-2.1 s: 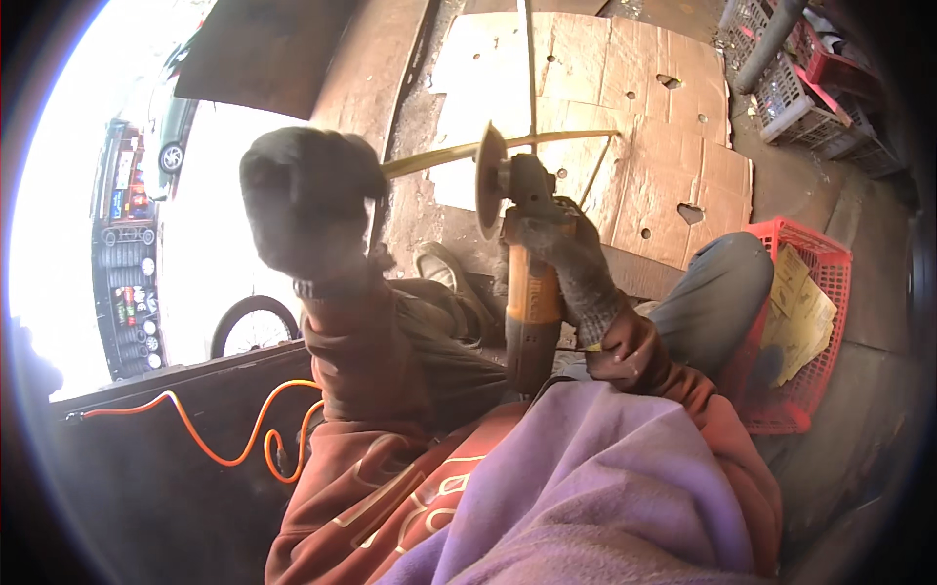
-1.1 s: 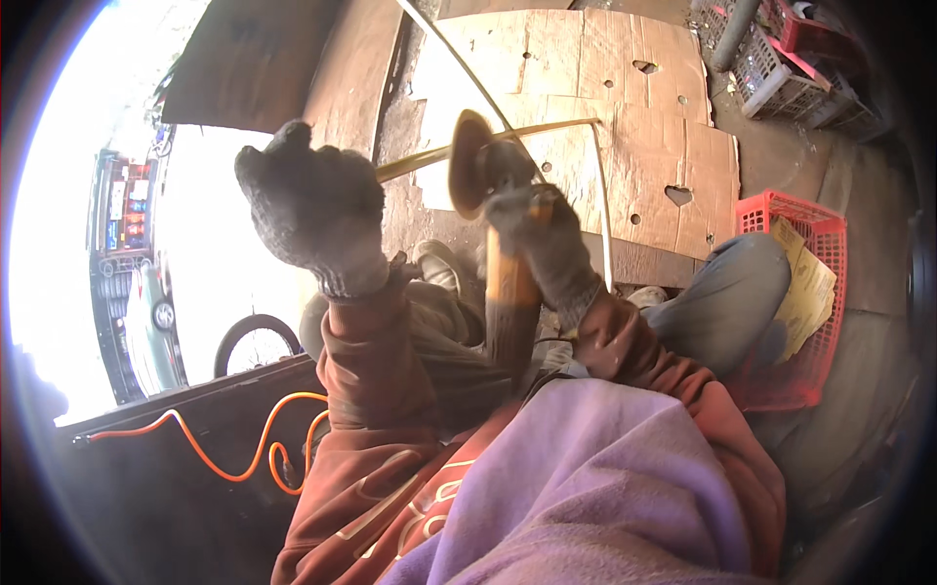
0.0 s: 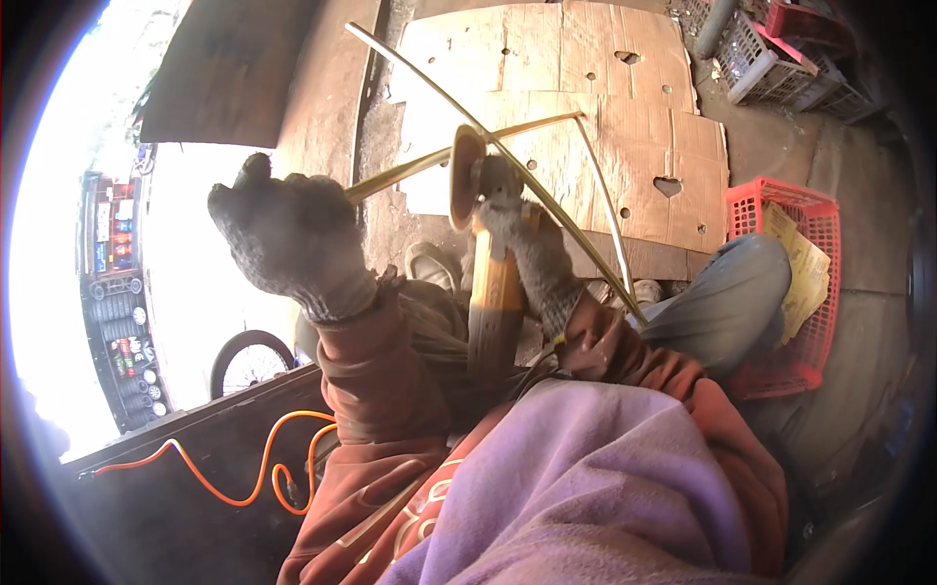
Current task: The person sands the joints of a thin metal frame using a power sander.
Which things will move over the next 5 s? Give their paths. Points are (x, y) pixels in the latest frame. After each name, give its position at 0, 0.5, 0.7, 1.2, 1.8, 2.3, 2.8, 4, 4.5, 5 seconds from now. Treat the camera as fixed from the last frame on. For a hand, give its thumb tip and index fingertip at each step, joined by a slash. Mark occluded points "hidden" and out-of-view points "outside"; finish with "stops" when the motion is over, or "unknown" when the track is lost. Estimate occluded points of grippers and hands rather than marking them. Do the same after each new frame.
orange and grey power sander: (496, 260) (500, 268) (532, 277) (616, 266) (536, 286) (536, 258) (584, 232) (642, 150) (640, 151) (562, 163)
thin brass-coloured metal tube frame: (490, 136) (497, 133) (524, 129) (512, 58) (525, 135) (505, 142) (461, 153) (371, 148) (392, 153) (409, 263)
left hand: (243, 183)/(260, 159) (250, 179)/(262, 150) (271, 150)/(307, 125) outside (271, 129)/(313, 121) (226, 215)/(283, 212) (262, 201)/(308, 226) (274, 216)/(316, 206) (306, 207)/(326, 173) (301, 167)/(333, 135)
right hand: (492, 214)/(483, 208) (506, 221)/(492, 222) (538, 238)/(524, 224) (628, 266)/(625, 195) (510, 256)/(517, 222) (516, 229)/(523, 216) (561, 190)/(559, 178) (590, 152)/(596, 120) (602, 187)/(604, 119) (561, 212)/(554, 127)

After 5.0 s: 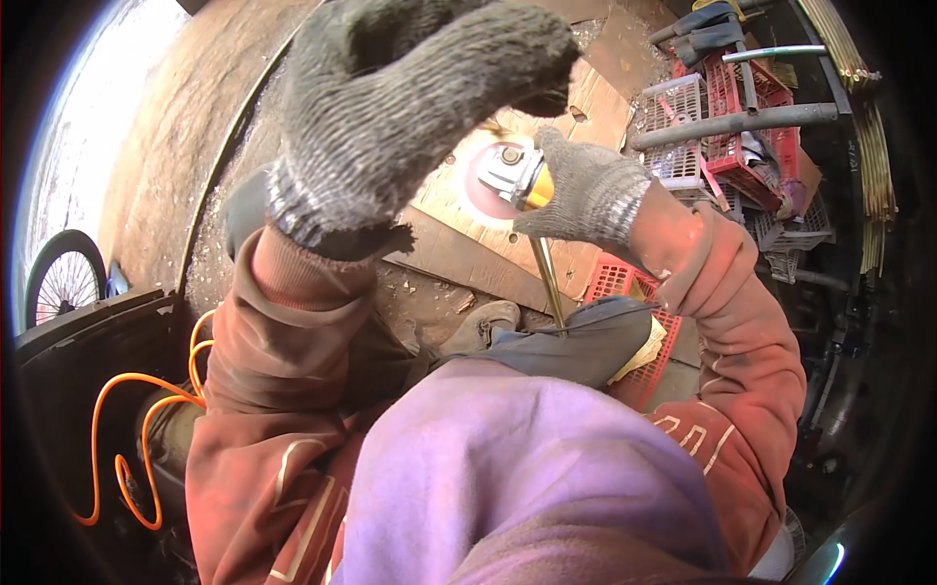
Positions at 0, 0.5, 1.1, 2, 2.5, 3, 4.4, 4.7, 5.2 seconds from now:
orange and grey power sander: (545, 187) (541, 190) (538, 245) (469, 245) (445, 256) (491, 253) (449, 254) (451, 242) (466, 229)
thin brass-coloured metal tube frame: (539, 249) (514, 265) (585, 137) (492, 130) (530, 132) (605, 165) (490, 120) (516, 114) (525, 111)
left hand: (489, 49)/(493, 42) outside/(538, 23) outside/(465, 60) (259, 53)/(256, 26) outside (558, 0)/(533, 20) (298, 10)/outside outside outside
right hand: (527, 228)/(548, 153) (521, 232)/(539, 160) (550, 195)/(531, 198) (475, 201)/(458, 190) (441, 210)/(437, 186) (498, 205)/(490, 187) (443, 209)/(459, 190) (453, 204)/(461, 192) (466, 186)/(474, 172)

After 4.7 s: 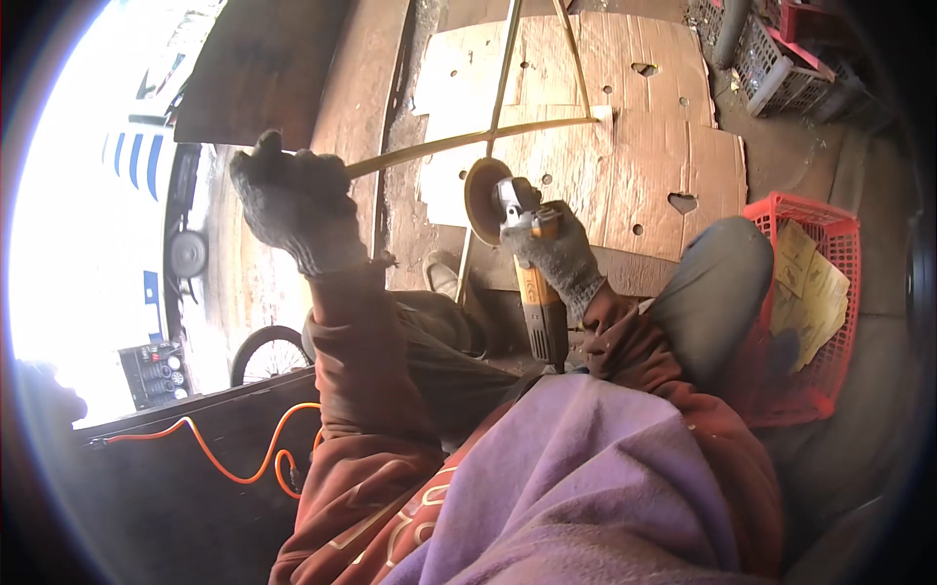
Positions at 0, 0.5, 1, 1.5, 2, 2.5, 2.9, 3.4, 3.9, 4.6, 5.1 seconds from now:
orange and grey power sander: (533, 263) (539, 247) (546, 267) (551, 220) (554, 222) (686, 230) (694, 226) (686, 219) (678, 213) (676, 213) (669, 204)
thin brass-coloured metal tube frame: (490, 135) (485, 131) (472, 133) (424, 162) (438, 159) (468, 129) (512, 140) (408, 13) (433, 42) (437, 140) (452, 108)
left hand: (259, 150)/(283, 134) (253, 152)/(279, 146) (271, 135)/(276, 122) (359, 129)/(334, 107) (356, 126)/(316, 107) (220, 182)/(288, 107) (522, 96)/(525, 113) (348, 5)/outside outside (242, 51)/(293, 25) outside
right hand: (513, 230)/(530, 214) (513, 211)/(532, 191) (506, 268)/(535, 224) (515, 233)/(552, 181) (519, 237)/(555, 179) (690, 175)/(682, 184) (725, 169)/(694, 179) (720, 169)/(691, 170) (722, 176)/(694, 176) (710, 160)/(690, 161) (708, 157)/(692, 148)

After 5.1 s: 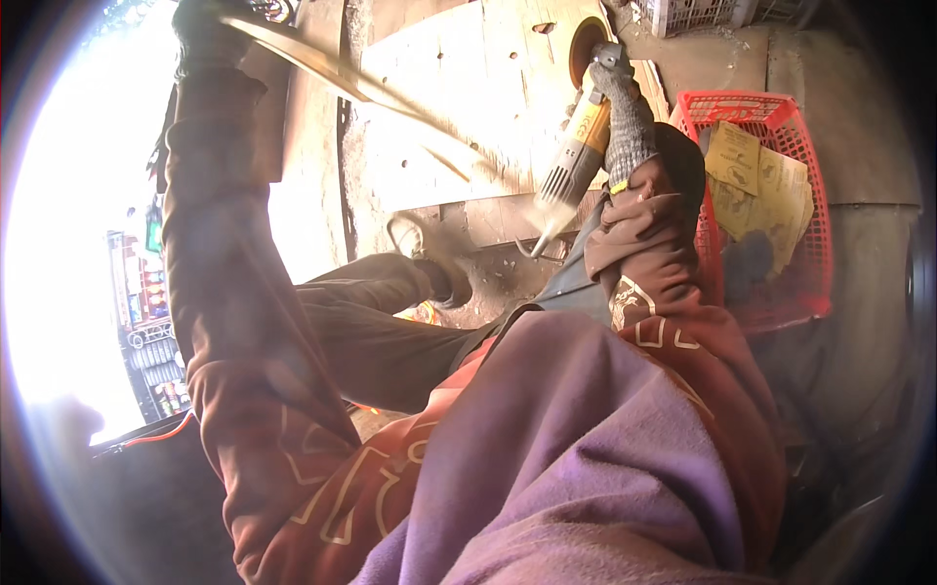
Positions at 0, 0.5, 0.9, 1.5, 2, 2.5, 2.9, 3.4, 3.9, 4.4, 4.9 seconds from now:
orange and grey power sander: (586, 129) (603, 139) (601, 144) (594, 152) (566, 169) (475, 166) (525, 145) stops
thin brass-coloured metal tube frame: (366, 91) (381, 29) (366, 26) (428, 32) (406, 76) (390, 152) (386, 156) (389, 156) (395, 157) (396, 141) (402, 150)
left hand: outside outside outside outside (238, 51)/(242, 58) (222, 154)/(221, 162) (224, 157)/(227, 162) (226, 161)/(233, 173) (222, 174)/(226, 175) (222, 151)/(233, 159) (230, 171)/(232, 173)
right hand: (608, 75)/(596, 74) (609, 81)/(611, 87) (597, 86)/(602, 91) (589, 91)/(592, 98) (541, 140)/(558, 136) (454, 154)/(477, 142) (505, 123)/(514, 130) stops

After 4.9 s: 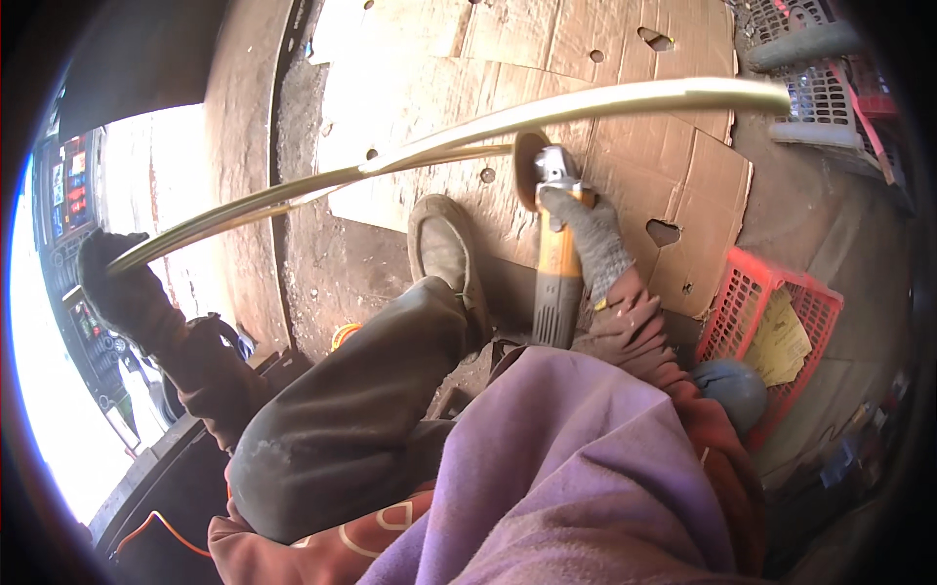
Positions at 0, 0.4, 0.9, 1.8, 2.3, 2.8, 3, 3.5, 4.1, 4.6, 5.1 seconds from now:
orange and grey power sander: (558, 237) (555, 239) (561, 236) (553, 224) (533, 246) (487, 265) (550, 239) (549, 249) (546, 240) (533, 248) (534, 246)
thin brass-coloured metal tube frame: (363, 170) (359, 173) (352, 168) (336, 178) (333, 175) (336, 180) stops
right hand: (535, 198)/(546, 195) (530, 198)/(542, 194) (534, 193)/(542, 192) (546, 181)/(546, 181) (532, 199)/(533, 199) (476, 235)/(491, 215) (531, 204)/(543, 199) (536, 213)/(539, 202) (532, 208)/(542, 204) (525, 209)/(538, 203) (518, 212)/(533, 205)

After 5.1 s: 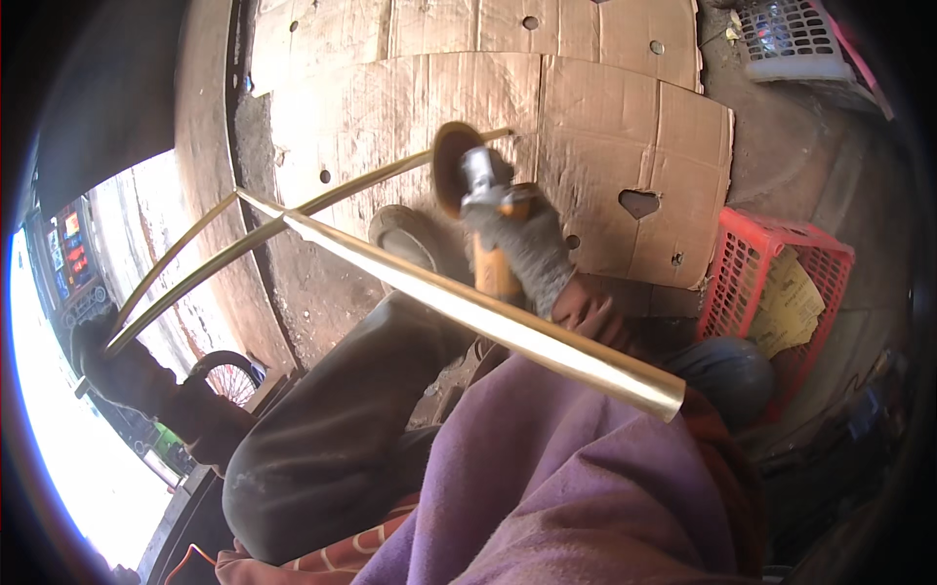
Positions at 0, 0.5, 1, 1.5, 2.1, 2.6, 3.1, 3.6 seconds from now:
orange and grey power sander: (493, 246) (475, 280) (480, 250) (503, 233) (506, 233) (485, 250) (542, 231) (513, 240)
left hand: (101, 323)/(112, 324) (100, 321)/(106, 311) (111, 316)/(99, 304) (108, 312)/(100, 300) (102, 304)/(109, 308) (101, 305)/(110, 309) (103, 315)/(110, 315) (107, 316)/(108, 318)
right hand: (467, 214)/(488, 199) (453, 232)/(477, 206) (456, 218)/(481, 204) (479, 200)/(496, 188) (485, 195)/(502, 184) (463, 217)/(485, 202) (560, 190)/(547, 185) (491, 198)/(514, 187)

